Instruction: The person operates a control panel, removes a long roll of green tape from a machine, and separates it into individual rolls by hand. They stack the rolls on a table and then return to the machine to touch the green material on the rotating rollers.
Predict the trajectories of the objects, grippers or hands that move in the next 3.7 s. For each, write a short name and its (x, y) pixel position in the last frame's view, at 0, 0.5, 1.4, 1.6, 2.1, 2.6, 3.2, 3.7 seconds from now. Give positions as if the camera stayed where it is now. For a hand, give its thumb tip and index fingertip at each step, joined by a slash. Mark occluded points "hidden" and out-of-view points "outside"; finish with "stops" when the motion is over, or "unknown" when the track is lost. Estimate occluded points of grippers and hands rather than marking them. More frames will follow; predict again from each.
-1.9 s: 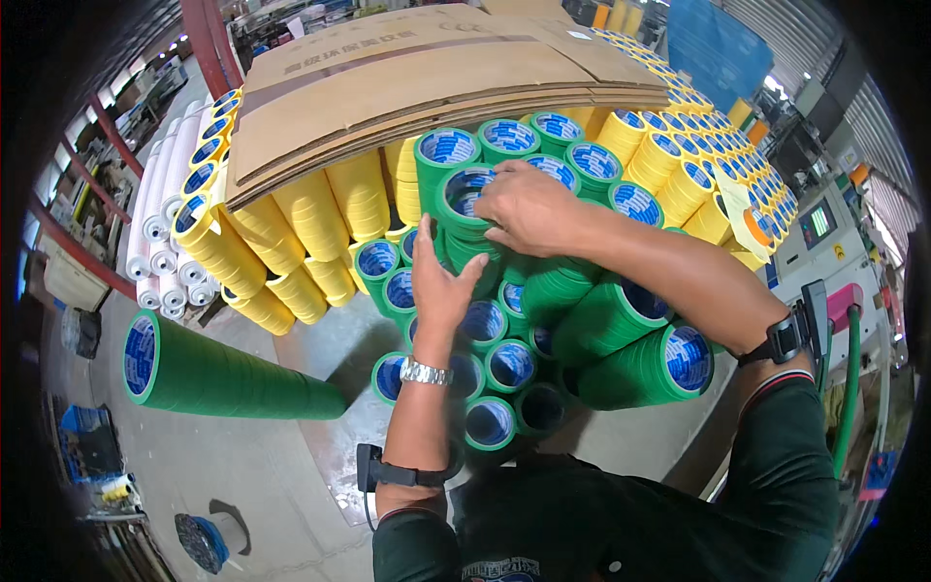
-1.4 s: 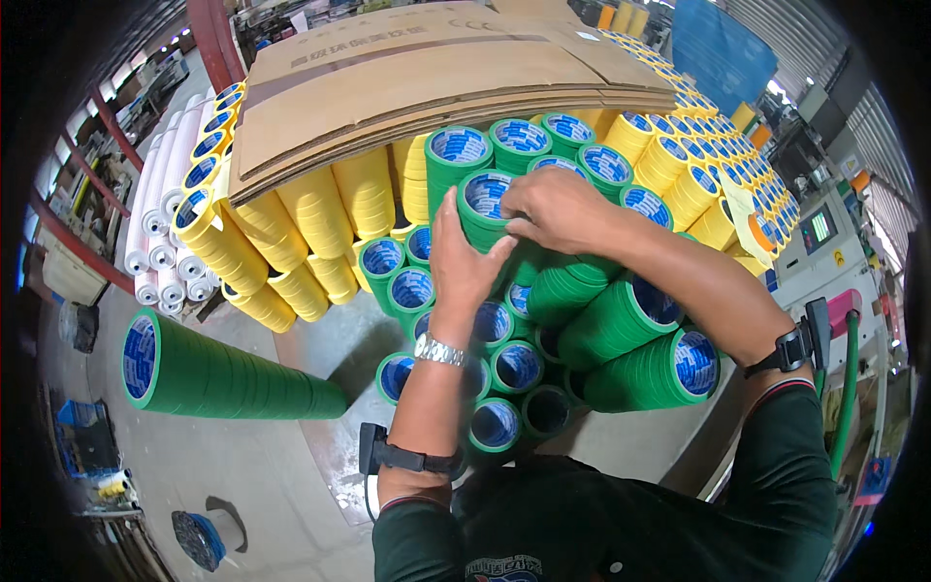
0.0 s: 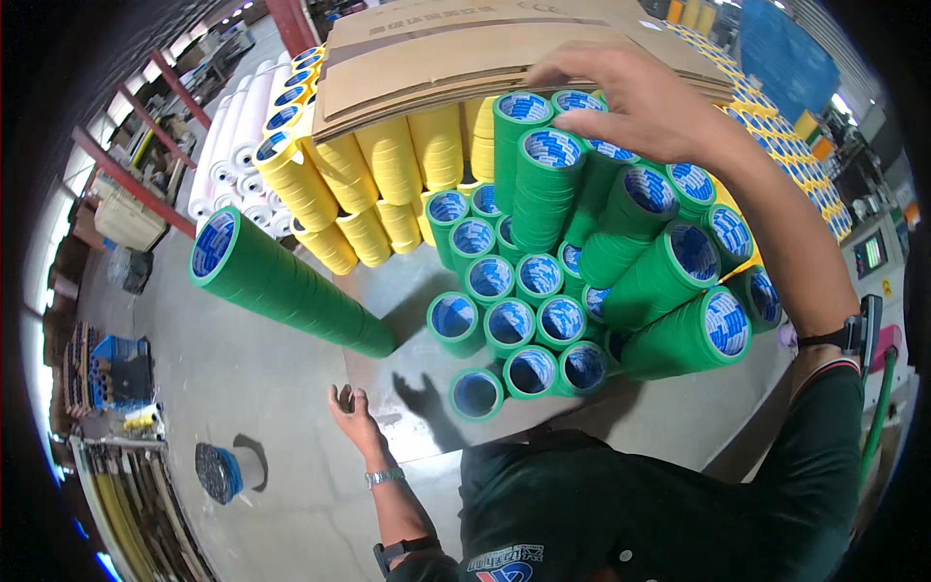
left hand: (360, 392)/(334, 385) (382, 371)/(354, 355) (405, 406)/(397, 393) stops
right hand: (564, 122)/(537, 80) (254, 217)/(228, 180) (567, 288)/(545, 243) (567, 286)/(546, 241) (560, 281)/(545, 235) (558, 282)/(544, 234) (560, 283)/(546, 228) (562, 278)/(547, 223)

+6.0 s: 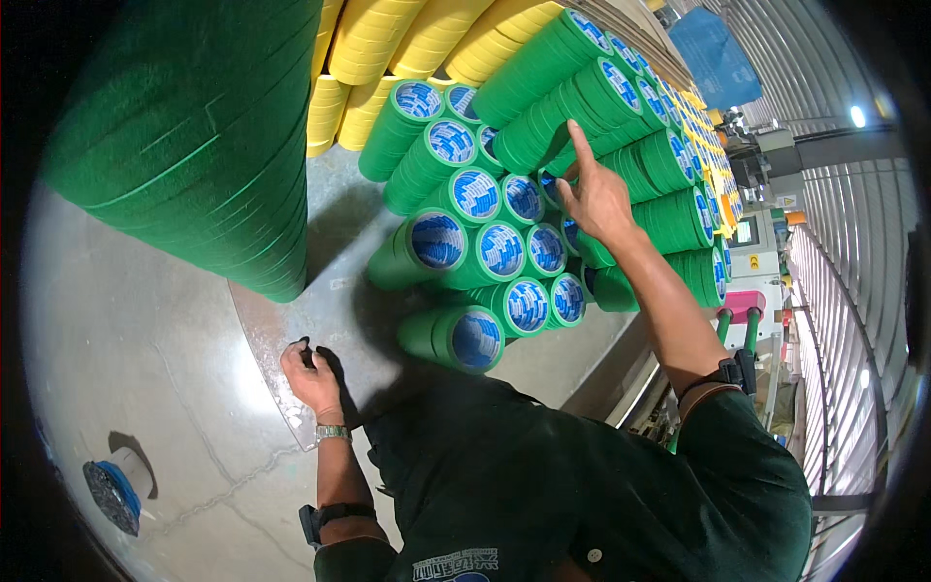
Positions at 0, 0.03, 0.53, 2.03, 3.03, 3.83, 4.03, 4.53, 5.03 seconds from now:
tall stack of green tape rolls: (204, 145) (204, 145) (204, 145) (204, 145) (204, 145) (213, 151) (222, 140) (211, 175) (208, 189)
small bunch of green tape rolls: hidden hidden hidden (141, 72) (141, 72) (572, 38) (589, 89) (588, 90) (613, 89)
short bunch of green tape rolls: hidden hidden hidden hidden hidden (166, 56) (173, 50) (171, 120) (173, 142)
left hand: (313, 357)/(304, 344) (313, 357)/(303, 344) (313, 357)/(303, 344) (313, 358)/(303, 345) (175, 311)/(97, 251) unknown
right hand: (562, 187)/(575, 123) (563, 187)/(576, 123) (569, 183)/(585, 118) (582, 171)/(608, 107) (513, 89)/outside (597, 58)/(612, 53) (603, 108)/(613, 100) (598, 110)/(606, 96) unknown

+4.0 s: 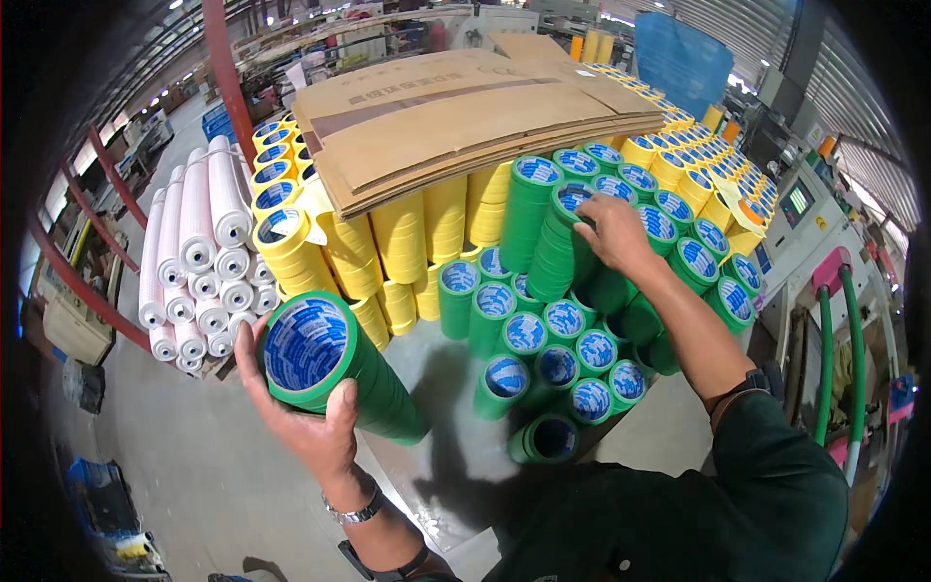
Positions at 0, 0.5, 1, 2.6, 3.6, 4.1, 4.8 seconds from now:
tall stack of green tape rolls: (346, 372) (339, 376) (333, 379) (508, 140) (540, 174) (549, 172) (554, 153)
short bunch of green tape rolls: (313, 352) (305, 353) (300, 354) outside (605, 17) (614, 17) (614, 19)
right hand: (577, 226)/(582, 215) (577, 228)/(578, 211) (402, 404)/(332, 345) outside (675, 49)/(645, 25) (667, 44)/(639, 22) (681, 52)/(659, 32)

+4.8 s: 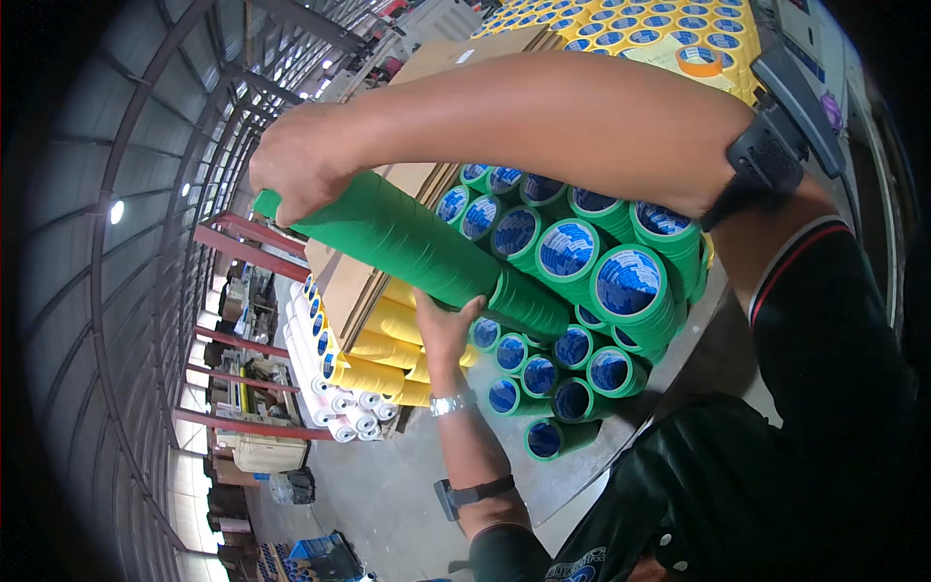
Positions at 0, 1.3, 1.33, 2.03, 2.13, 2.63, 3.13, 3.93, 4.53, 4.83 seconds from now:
tall stack of green tape rolls: (407, 240) (531, 325) (532, 325) (531, 321) (532, 321) (545, 326) stops
short bunch of green tape rolls: (284, 207) (475, 301) (475, 300) (474, 302) (472, 300) (465, 270) (557, 204) stops
short stack of green tape rolls: (556, 438) (556, 438) (556, 438) (556, 438) (556, 438) (556, 438) (556, 438) (556, 438) (571, 429) (583, 439)
left hand: (482, 298)/(436, 270) (592, 357)/(555, 338) (589, 356)/(551, 336) (530, 327)/(459, 303) (527, 327)/(457, 301) (520, 298)/(441, 274) (539, 292)/(482, 263) (520, 471)/(525, 461) (568, 431)/(577, 424) (555, 436)/(572, 429)
right hand: (289, 223)/(288, 195) (534, 308)/(524, 303) (535, 306)/(525, 302) (531, 309)/(513, 304) (528, 307)/(514, 302) (512, 286)/(511, 283) (589, 217)/(578, 216) (593, 332)/(547, 281) (575, 458)/(559, 454) (590, 459)/(588, 455)

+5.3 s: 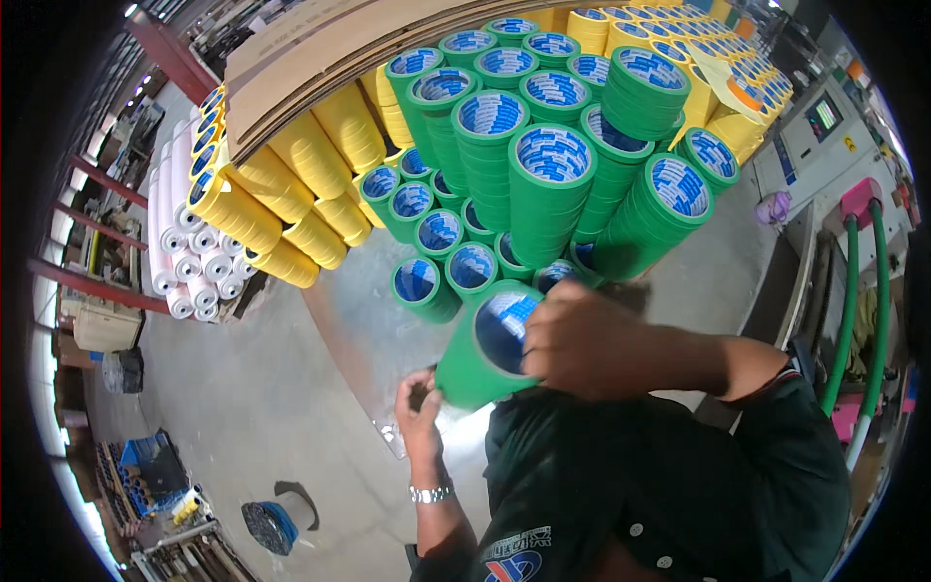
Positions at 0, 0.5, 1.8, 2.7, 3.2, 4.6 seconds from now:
short stack of green tape rolls: (490, 346) (593, 254) (568, 230) stops
short stack of green tape rolls: (425, 288) (425, 288) (425, 288) (407, 284) (360, 241) hidden
left hand: (436, 394)/(428, 378) (585, 315)/(544, 267) (480, 338)/(434, 325) (442, 297)/(411, 296) (399, 270)/(382, 261) (556, 365)/(552, 356)
right hand: (554, 380)/(547, 372) (650, 284)/(647, 278) (776, 198)/(771, 165) (675, 402)/(673, 405) (653, 453)/(653, 448) (617, 499)/(614, 496)

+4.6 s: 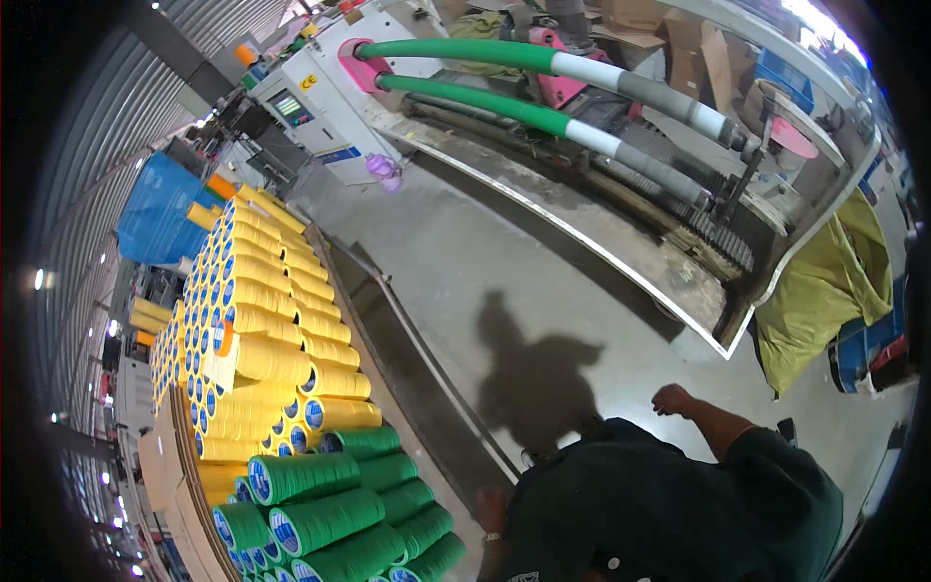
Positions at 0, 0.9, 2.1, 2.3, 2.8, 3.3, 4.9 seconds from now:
short bunch of green tape rolls: (291, 479) (291, 479) (291, 479) (291, 479) (258, 499) (248, 504) (235, 503)
left hand: (499, 490)/(492, 490) (521, 503)/(515, 502) (314, 577)/outside (259, 537)/(219, 549) (276, 522)/(227, 524) (268, 526)/(236, 527) (577, 503)/(548, 501)
right hand: (653, 403)/(651, 405) (650, 394)/(645, 389) (623, 378)/(624, 379) (613, 380)/(615, 382) (634, 396)/(641, 392) (624, 388)/(624, 390) (595, 345)/(599, 348)

